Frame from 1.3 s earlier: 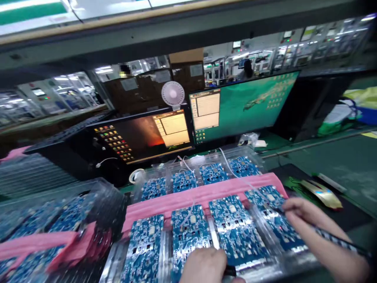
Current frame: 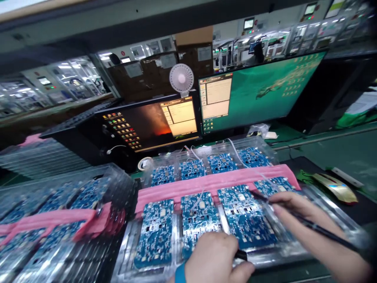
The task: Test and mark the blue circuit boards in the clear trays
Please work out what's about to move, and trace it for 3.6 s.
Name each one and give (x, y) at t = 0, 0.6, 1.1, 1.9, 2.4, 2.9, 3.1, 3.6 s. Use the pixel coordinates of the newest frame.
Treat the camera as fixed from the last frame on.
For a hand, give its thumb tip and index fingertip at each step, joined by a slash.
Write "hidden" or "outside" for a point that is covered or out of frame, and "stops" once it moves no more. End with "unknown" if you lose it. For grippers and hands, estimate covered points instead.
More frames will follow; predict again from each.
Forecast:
black marker pen: (305, 222) (220, 215) (216, 216) (261, 232) (265, 230) (268, 228) (269, 228) hidden
black marker cap: (240, 255) (243, 271) (244, 273) (216, 240) (233, 239) (250, 237) (254, 237) hidden
left hand: (250, 271)/(237, 260) outside/(236, 266) outside/(235, 267) (218, 249)/(221, 241) unknown
right hand: (274, 205)/(269, 199) (211, 213)/(205, 209) (209, 215)/(203, 209) (256, 216)/(252, 231) unknown

